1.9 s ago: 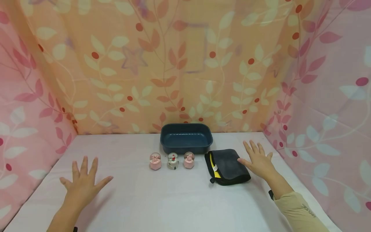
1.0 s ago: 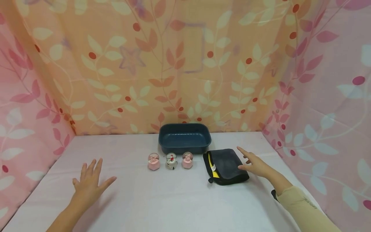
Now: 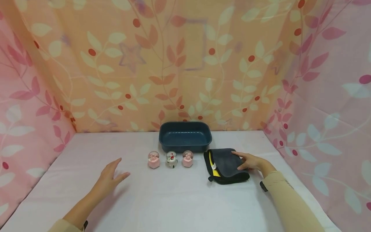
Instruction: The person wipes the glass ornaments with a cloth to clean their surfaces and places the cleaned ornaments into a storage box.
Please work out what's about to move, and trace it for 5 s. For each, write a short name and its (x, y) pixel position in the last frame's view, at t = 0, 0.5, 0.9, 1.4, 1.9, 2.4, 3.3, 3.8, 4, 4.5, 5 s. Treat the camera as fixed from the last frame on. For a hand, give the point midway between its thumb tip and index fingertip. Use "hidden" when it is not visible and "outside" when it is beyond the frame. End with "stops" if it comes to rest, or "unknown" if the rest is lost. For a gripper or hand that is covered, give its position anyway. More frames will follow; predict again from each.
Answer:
dark gray and yellow cloth: (227, 166) (227, 166) (227, 167) (228, 168) (228, 166) (232, 162) (235, 153) (227, 146) (220, 144) (203, 143) (187, 145)
glass snow globe with pink base: (154, 160) (154, 160) (154, 160) (154, 160) (154, 160) (153, 160) (150, 156) (155, 153) (159, 153) (169, 152) (173, 155)
left hand: (123, 167) (133, 168) (136, 168) (145, 165) (150, 160) (153, 159) (151, 155) (158, 151) (162, 150) (174, 150) (170, 150)
right hand: (235, 162) (236, 163) (237, 162) (236, 163) (238, 159) (241, 155) (245, 147) (236, 141) (229, 139) (212, 138) (194, 145)

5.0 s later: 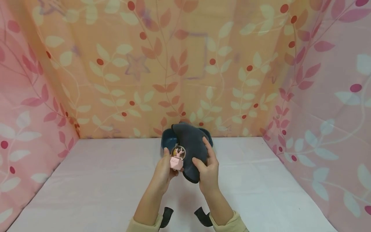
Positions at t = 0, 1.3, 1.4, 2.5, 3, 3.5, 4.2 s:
dark gray and yellow cloth: (191, 148) (182, 154) (182, 154) (181, 150) (181, 149) (182, 152) (196, 154)
glass snow globe with pink base: (177, 158) (182, 170) (181, 170) hidden (177, 168) (178, 168) (175, 160)
left hand: (174, 154) (182, 161) (183, 160) (174, 157) (177, 161) (180, 160) (176, 160)
right hand: (197, 149) (189, 150) (190, 150) (176, 170) (183, 164) (192, 152) (206, 146)

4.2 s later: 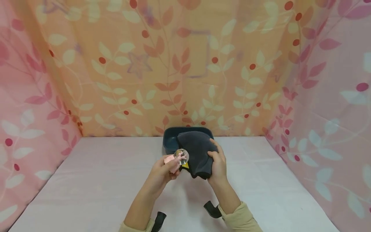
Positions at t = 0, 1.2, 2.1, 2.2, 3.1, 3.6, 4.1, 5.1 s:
dark gray and yellow cloth: (197, 153) (184, 151) (185, 152) stops
glass snow globe with pink base: (177, 159) (180, 167) (183, 166) (184, 166) (178, 161) (181, 161) (184, 159) (177, 159)
right hand: (208, 145) (189, 160) (196, 152) (195, 152) (189, 158) (193, 150) (196, 145) (193, 157)

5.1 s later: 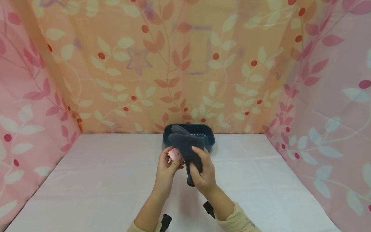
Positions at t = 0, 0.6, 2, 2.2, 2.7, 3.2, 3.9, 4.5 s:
dark gray and yellow cloth: (188, 148) (189, 147) (187, 151) (189, 150) (191, 151) (198, 147) (194, 148) (199, 151)
left hand: (177, 152) (178, 155) (176, 154) (176, 153) (177, 153) (177, 155) (180, 156) (169, 154)
right hand: (193, 155) (198, 147) (192, 159) (198, 155) (201, 152) (205, 149) (201, 149) (208, 148)

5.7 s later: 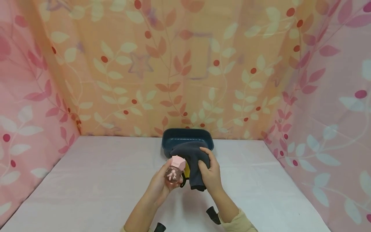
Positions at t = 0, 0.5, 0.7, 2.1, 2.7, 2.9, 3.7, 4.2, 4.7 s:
dark gray and yellow cloth: (193, 161) (181, 164) (181, 163) (193, 158) (186, 162) (193, 160) (194, 160) (180, 159) (186, 162)
left hand: (173, 161) (171, 169) (171, 170) (175, 166) (177, 169) (173, 165) (170, 166) (171, 165) (174, 167)
right hand: (199, 155) (187, 168) (185, 167) (198, 159) (193, 162) (198, 157) (201, 157) (180, 169) (189, 161)

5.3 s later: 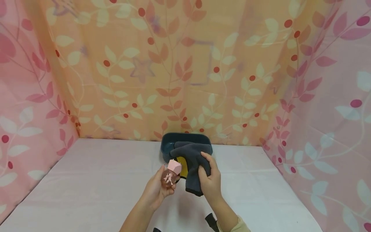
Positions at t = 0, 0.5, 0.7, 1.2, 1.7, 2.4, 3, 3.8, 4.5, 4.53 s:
dark gray and yellow cloth: (193, 163) (182, 165) (185, 166) (194, 163) (181, 165) (188, 163) (187, 167) (185, 164) (188, 164) (188, 163)
left hand: (168, 167) (171, 171) (174, 170) (171, 168) (170, 171) (174, 168) (176, 173) (174, 169) (178, 171) (178, 170)
right hand: (199, 161) (185, 170) (189, 167) (199, 162) (182, 171) (191, 168) (192, 165) (186, 169) (190, 160) (190, 161)

